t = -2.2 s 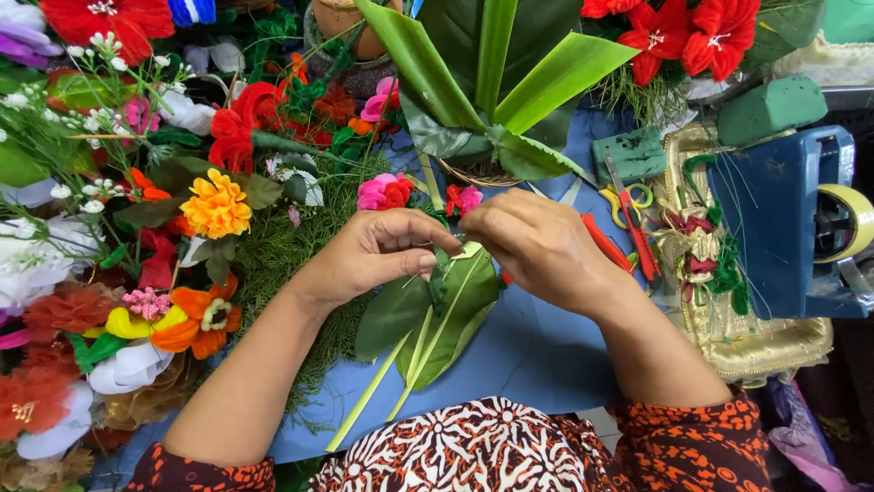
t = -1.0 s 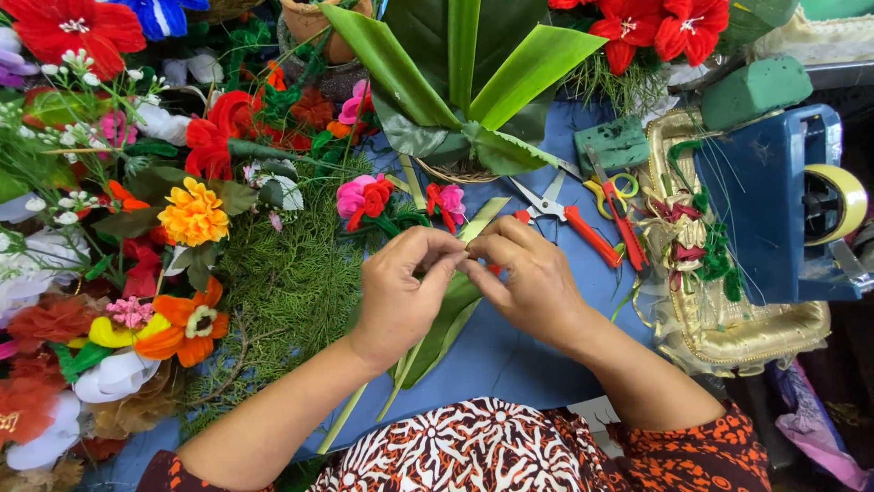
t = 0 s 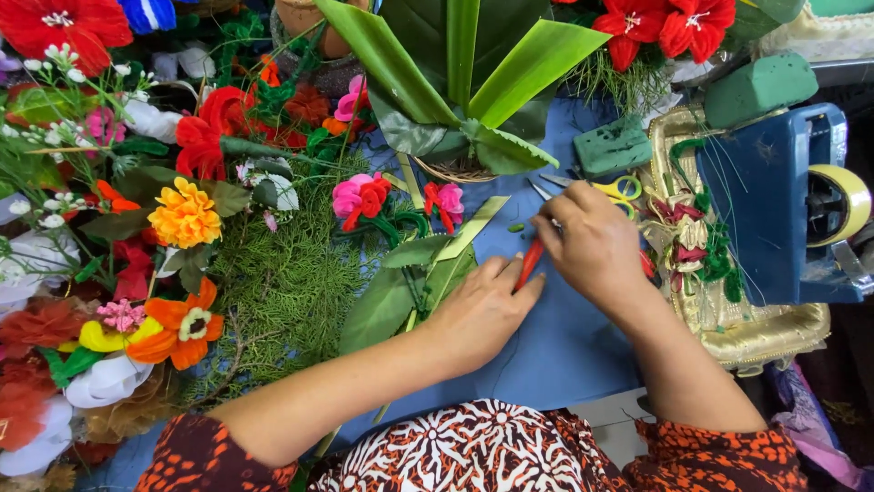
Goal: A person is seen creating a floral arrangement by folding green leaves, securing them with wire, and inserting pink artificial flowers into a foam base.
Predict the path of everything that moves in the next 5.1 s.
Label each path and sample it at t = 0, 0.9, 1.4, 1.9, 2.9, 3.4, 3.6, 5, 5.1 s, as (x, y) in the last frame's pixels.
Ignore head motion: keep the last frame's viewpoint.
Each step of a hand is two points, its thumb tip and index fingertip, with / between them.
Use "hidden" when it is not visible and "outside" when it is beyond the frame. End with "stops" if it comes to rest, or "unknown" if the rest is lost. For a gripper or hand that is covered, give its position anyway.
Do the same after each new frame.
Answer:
small serrated green leaf: (417, 251) (416, 213) (409, 191) (406, 186) (363, 161) stops
left hand: (518, 296)/(538, 280) (415, 219)/(415, 210) (404, 194)/(415, 177) (399, 181)/(402, 152) (381, 169)/(382, 161) (383, 170)/(379, 156) (385, 171)/(380, 157) stops
right hand: (538, 218)/(550, 218) (505, 218)/(517, 224) (515, 233)/(513, 230) (471, 185)/(454, 174) (433, 195)/(417, 191) (431, 193)/(417, 189) (431, 192)/(418, 188) (435, 188)/(424, 183) (435, 187)/(424, 183)

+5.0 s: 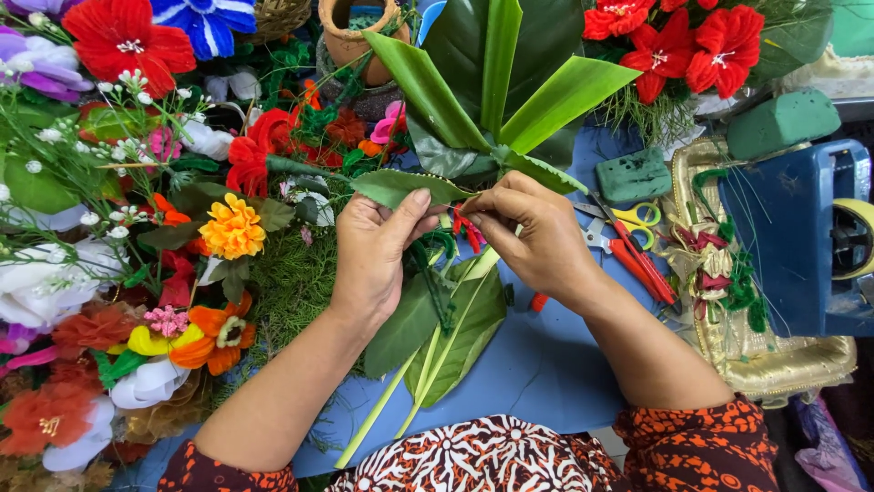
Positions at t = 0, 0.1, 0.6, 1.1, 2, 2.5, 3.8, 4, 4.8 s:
small serrated green leaf: (407, 187) (408, 188) (410, 189) (411, 191) (406, 189) (407, 193) (412, 194) (413, 194) (422, 201)
left hand: (428, 195)/(423, 184) (429, 195)/(424, 184) (430, 198)/(423, 183) (431, 199)/(425, 187) (428, 197)/(419, 185) (434, 196)/(424, 186) (437, 200)/(430, 189) (439, 199)/(431, 190) (445, 203)/(435, 193)

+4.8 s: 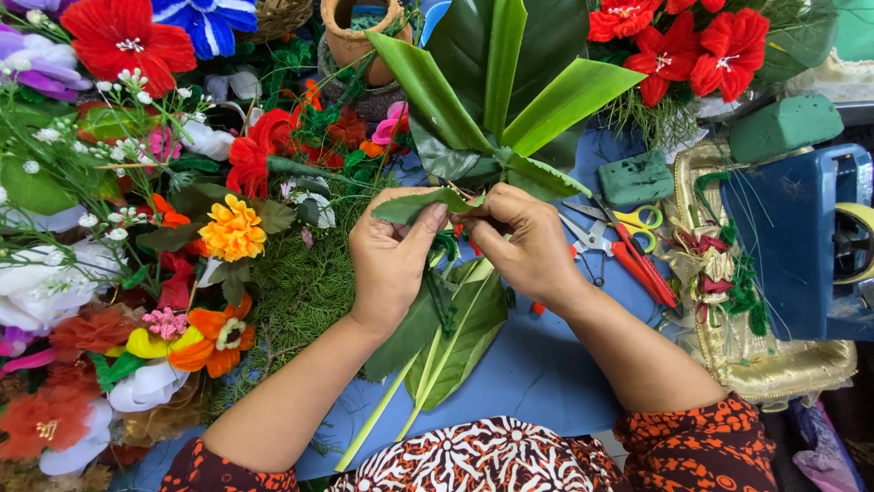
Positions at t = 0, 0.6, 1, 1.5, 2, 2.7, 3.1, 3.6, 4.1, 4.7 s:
small serrated green leaf: (423, 204) (427, 209) (424, 202) (423, 198) (425, 202) (420, 197) (421, 196) (431, 207) (434, 213) (439, 168)
left hand: (446, 205)/(436, 195) (447, 212)/(440, 199) (448, 204)/(443, 190) (448, 202)/(446, 203) (450, 205)/(450, 206) (444, 200)/(446, 201) (441, 196)/(438, 199) (453, 206)/(451, 201) (449, 214)/(448, 204) (447, 172)/(449, 168)
right hand: (468, 219)/(461, 220) (474, 220)/(469, 227) (472, 215)/(465, 211) (475, 208)/(465, 203) (472, 203)/(464, 203) (476, 205)/(476, 165) (468, 204)/(468, 171) (471, 218)/(463, 191) (475, 221)/(467, 210) (550, 159)/(549, 152)

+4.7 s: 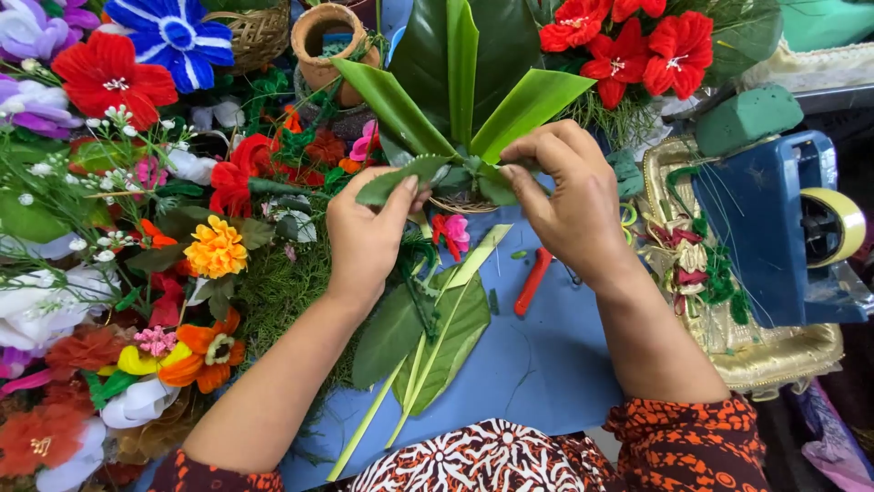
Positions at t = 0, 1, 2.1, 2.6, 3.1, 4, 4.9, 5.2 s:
small serrated green leaf: (406, 178) (410, 159) (417, 215) (418, 215) (423, 212) (436, 176) stops
left hand: (414, 181)/(416, 177) (411, 159)/(412, 170) (418, 251)/(438, 187) (399, 197)/(430, 182) (423, 226)/(442, 186) (433, 183)/(439, 186) stops
right hand: (508, 161)/(505, 155) (511, 148)/(507, 145) (446, 188)/(448, 191) (445, 185)/(442, 194) (454, 179)/(452, 187) (528, 121)/(525, 118) (458, 165)/(457, 173) (456, 164)/(452, 172)

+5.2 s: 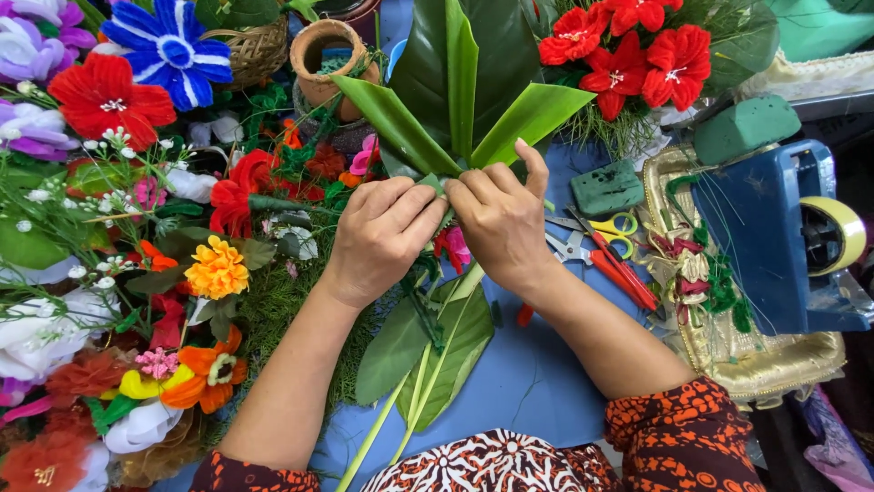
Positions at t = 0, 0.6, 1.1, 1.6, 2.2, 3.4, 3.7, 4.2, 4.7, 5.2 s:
small serrated green leaf: (433, 190) (436, 188) (441, 194) (448, 189) (455, 181) (469, 193) (473, 193) (475, 191) (462, 187) (458, 189)
left hand: (436, 200)/(442, 202) (436, 199)/(440, 200) (439, 196)/(443, 198) (444, 190)/(451, 193) (450, 187)/(457, 188) (467, 182)/(464, 181) (473, 186)/(467, 184) (471, 185)/(474, 179) (463, 221)/(478, 189) (452, 189)/(456, 158)
right hand: (458, 180)/(454, 188) (458, 182)/(456, 190) (452, 182)/(457, 187) (465, 176)/(464, 184) (535, 153)/(526, 147) (489, 195)/(483, 181) (502, 190)/(483, 177) (529, 173)/(509, 154) (529, 177)/(522, 160) (491, 202)/(478, 192)

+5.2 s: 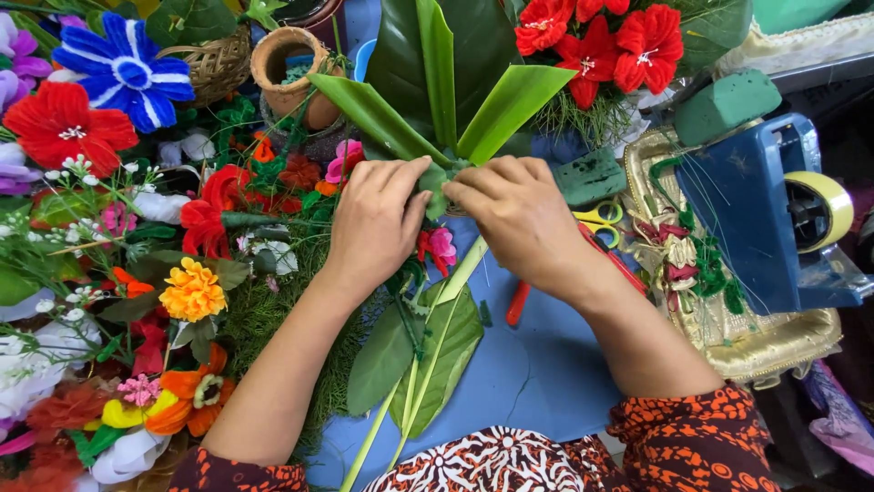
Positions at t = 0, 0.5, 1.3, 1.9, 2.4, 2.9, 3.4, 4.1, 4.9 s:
small serrated green leaf: hidden hidden hidden (498, 183) (487, 185) (486, 189) (479, 183) stops
left hand: (427, 192)/(428, 160) (424, 201)/(442, 184) (432, 183)/(458, 165) (422, 191)/(440, 174) (428, 198)/(436, 182) (431, 199)/(439, 178) stops
right hand: (467, 202)/(453, 193) (470, 205)/(458, 205) (464, 210)/(456, 207) (512, 193)/(516, 166) (504, 177)/(502, 157) (500, 224)/(489, 179) (505, 202)/(501, 191) (507, 186)/(500, 182) (493, 207)/(492, 185)

